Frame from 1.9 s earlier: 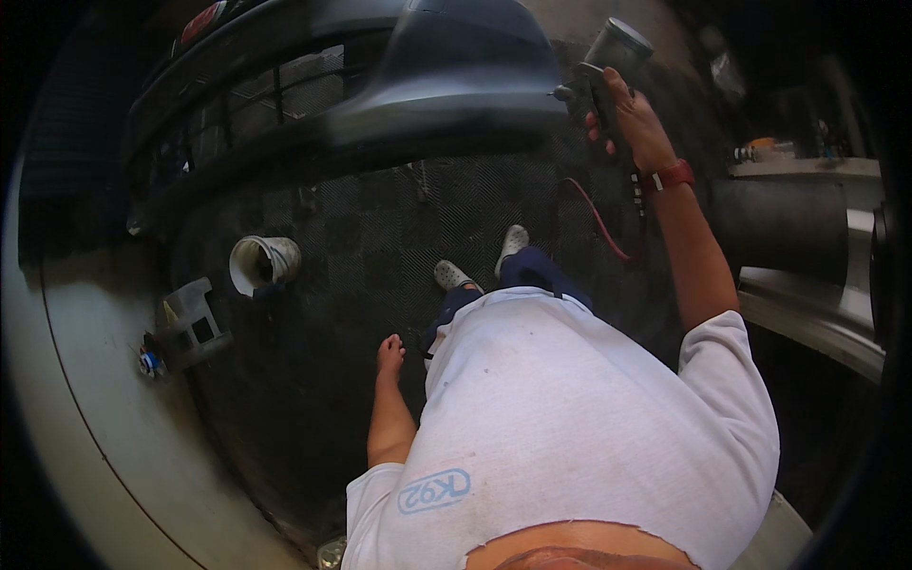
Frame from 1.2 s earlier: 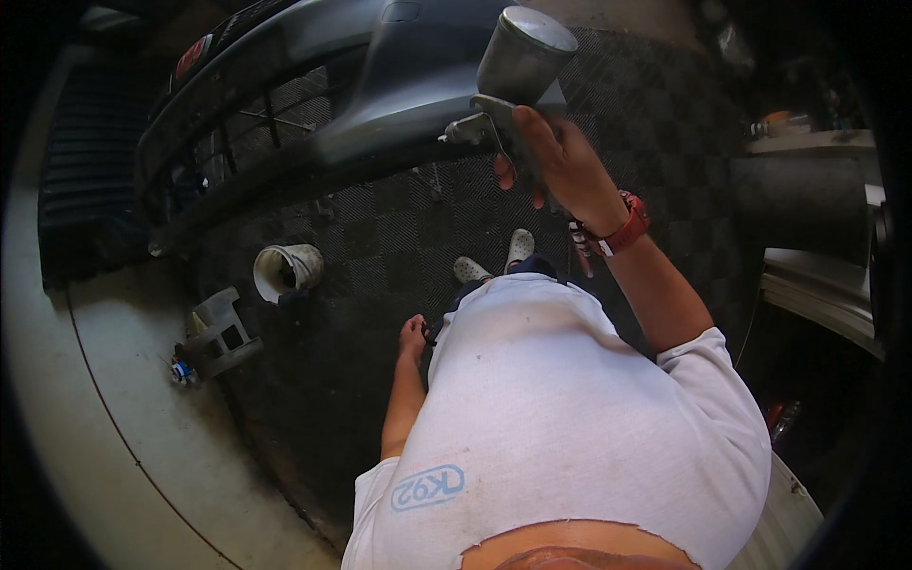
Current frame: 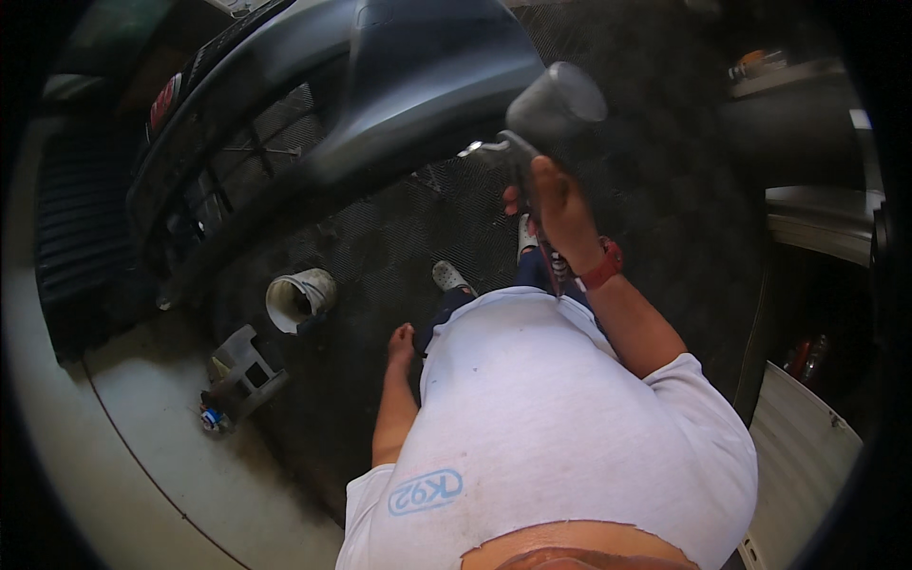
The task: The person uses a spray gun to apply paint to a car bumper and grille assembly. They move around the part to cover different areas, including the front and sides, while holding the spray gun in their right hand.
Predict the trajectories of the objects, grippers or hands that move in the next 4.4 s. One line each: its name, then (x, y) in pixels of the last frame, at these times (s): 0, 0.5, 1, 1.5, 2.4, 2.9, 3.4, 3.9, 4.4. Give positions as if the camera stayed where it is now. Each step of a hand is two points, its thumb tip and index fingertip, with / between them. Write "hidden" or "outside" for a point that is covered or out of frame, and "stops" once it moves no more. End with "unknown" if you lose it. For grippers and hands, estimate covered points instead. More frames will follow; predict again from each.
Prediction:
silver paint spray gun: (530, 131) (520, 168) (393, 189) (485, 119) (422, 34) (536, 28) (557, 47) (561, 69) (530, 98)
left hand: (410, 324)/(412, 323) (378, 332)/(382, 333) (384, 319)/(388, 319) (393, 330)/(396, 331) (396, 328)/(400, 330) (378, 315)/(383, 316) (386, 320)/(391, 321) (412, 325)/(409, 325) (415, 320)/(414, 319)
right hand: (537, 160)/(513, 168) (505, 195)/(497, 192) (385, 224)/(393, 212) (474, 134)/(483, 141) (401, 22)/(434, 58) (516, 17)/(539, 49) (552, 24)/(550, 59) (563, 72)/(548, 97) (538, 121)/(519, 139)

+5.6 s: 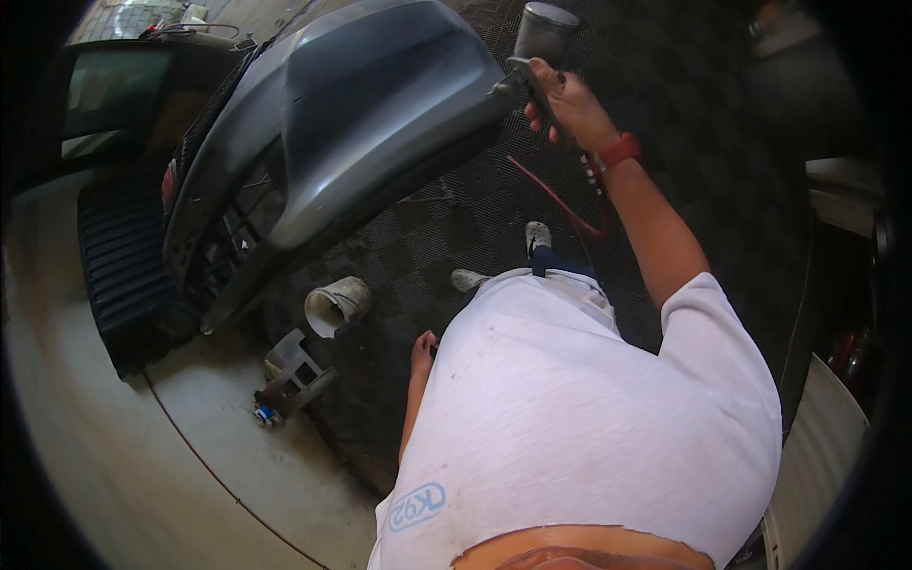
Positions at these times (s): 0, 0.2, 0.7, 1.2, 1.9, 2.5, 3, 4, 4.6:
silver paint spray gun: (534, 60) (564, 55) (573, 102) (577, 62) (497, 56) (324, 322) (265, 374) (211, 349) (226, 369)
left hand: (432, 333)/(432, 331) (427, 343)/(430, 339) (422, 339)/(423, 335) (420, 341)/(415, 337) (434, 351)/(431, 350) (448, 404)/(452, 402) (436, 425)/(442, 422) (246, 353)/(240, 344) (245, 308)/(225, 286)
right hand: (535, 64)/(523, 90) (563, 52)/(554, 76) (572, 103)/(561, 118) (563, 63)/(561, 83) (501, 61)/(502, 83) (322, 343)/(339, 323) (268, 387)/(282, 374) (211, 360)/(221, 350) (224, 380)/(232, 364)

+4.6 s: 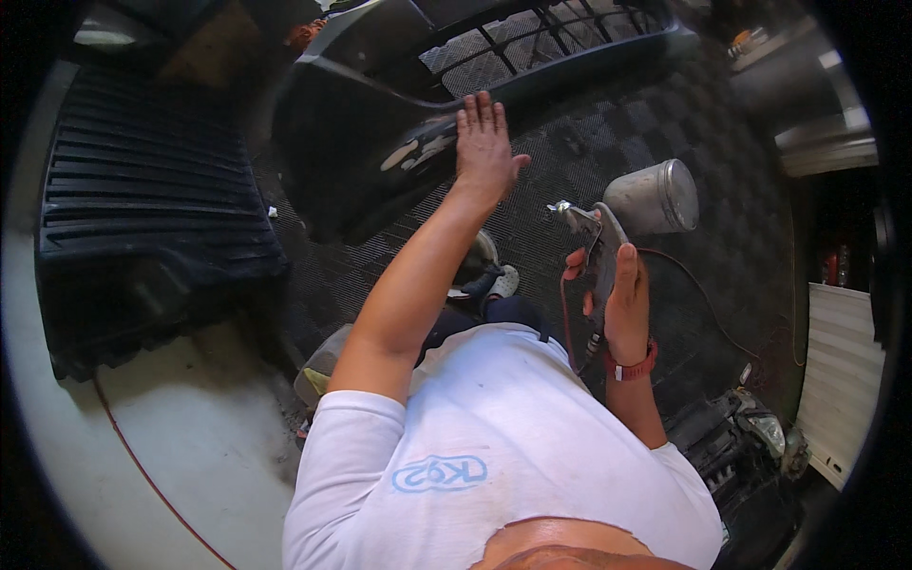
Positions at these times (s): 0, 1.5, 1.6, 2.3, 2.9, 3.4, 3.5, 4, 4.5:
silver paint spray gun: (623, 217) (582, 137) (584, 134) (422, 159) (513, 180) (463, 263) (456, 270) (521, 285) (562, 253)
left hand: (524, 153)/(494, 102) (358, 304)/(358, 303) (359, 300)/(360, 300) (361, 309)/(360, 310) (361, 304)/(360, 305) (353, 296)/(352, 296) (349, 296)/(348, 296) (356, 311)/(352, 310) (361, 315)/(357, 312)
right hand: (630, 242)/(593, 223) (566, 131)/(577, 154) (569, 129)/(581, 154) (400, 190)/(443, 187) (493, 200)/(523, 207) (443, 303)/(456, 279) (438, 305)/(448, 279) (496, 313)/(505, 284) (543, 279)/(539, 255)

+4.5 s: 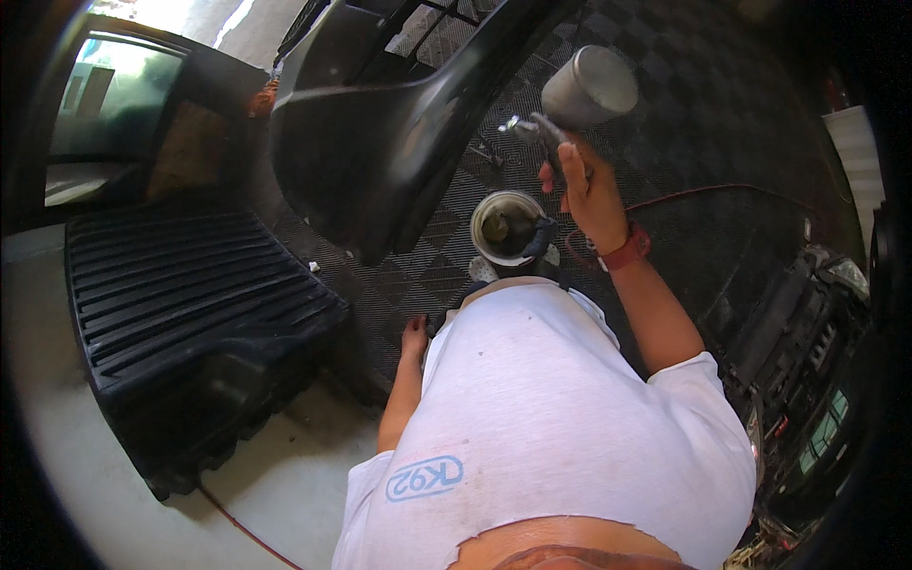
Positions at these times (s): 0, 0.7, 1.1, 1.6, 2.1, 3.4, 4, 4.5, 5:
silver paint spray gun: (564, 114) (531, 113) (579, 67) (552, 63) (545, 15) (366, 75) (375, 78) (395, 82) (485, 71)
left hand: (423, 315)/(420, 315) (440, 322)/(429, 322) (441, 325)/(430, 324) (438, 316)/(431, 321) (448, 314)/(442, 314) (449, 313)/(450, 315) (440, 305)/(441, 307) (438, 311)/(438, 312) (435, 304)/(436, 306)
right hand: (560, 149)/(546, 134) (544, 146)/(522, 152) (583, 89)/(562, 91) (563, 88)/(546, 99) (554, 19)/(535, 26) (352, 84)/(402, 103) (360, 94)/(409, 95) (390, 110)/(420, 109) (490, 109)/(503, 114)

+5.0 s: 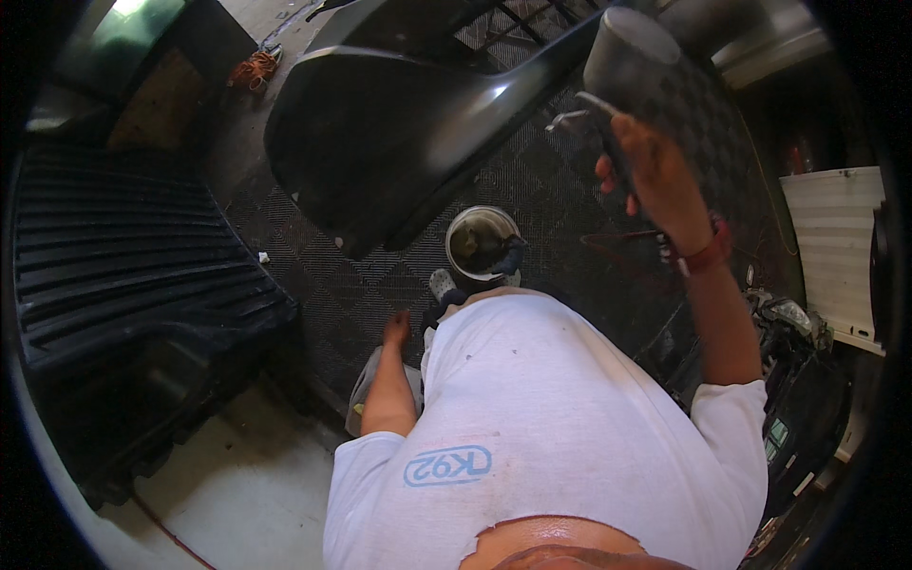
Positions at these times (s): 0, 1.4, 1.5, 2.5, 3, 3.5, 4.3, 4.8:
silver paint spray gun: (608, 91) (632, 124) (643, 118) (638, 50) (576, 28) (453, 57) (616, 20) (510, 92)
left hand: (406, 309)/(404, 312) (410, 317)/(406, 321) (411, 320)/(408, 323) (414, 313)/(410, 315) (413, 315)/(412, 318) (411, 318)/(409, 320) (396, 315)/(393, 317) (391, 321)/(389, 322)
right hand: (616, 123)/(599, 129) (636, 147)/(610, 147) (646, 136)/(621, 135) (648, 52)/(629, 75) (583, 27)/(569, 36) (449, 68)/(486, 102) (610, 8)/(619, 42) (512, 120)/(523, 128)

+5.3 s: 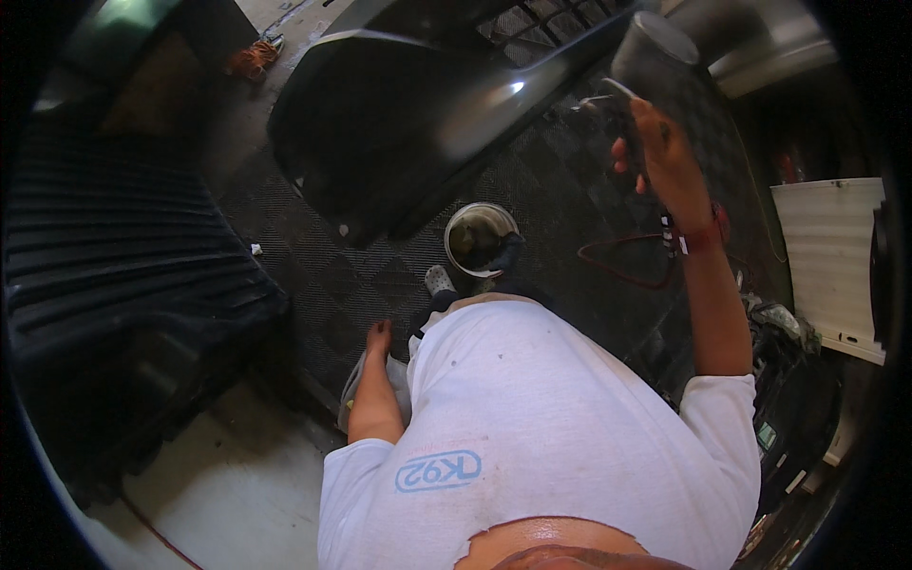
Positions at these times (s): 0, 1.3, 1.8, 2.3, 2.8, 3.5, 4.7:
silver paint spray gun: (631, 80) (638, 112) (610, 105) (581, 67) (528, 117) (423, 163) outside
left hand: (388, 318)/(384, 320) (398, 358)/(392, 361) (400, 350)/(394, 354) (365, 350)/(361, 352) (299, 306)/(299, 308) (304, 281)/(304, 281) (286, 273)/(286, 276)
right hand: (635, 105)/(618, 108) (632, 130)/(615, 122) (620, 124)/(590, 126) (589, 76)/(570, 77) (518, 139)/(520, 144) (404, 185)/(401, 184) outside

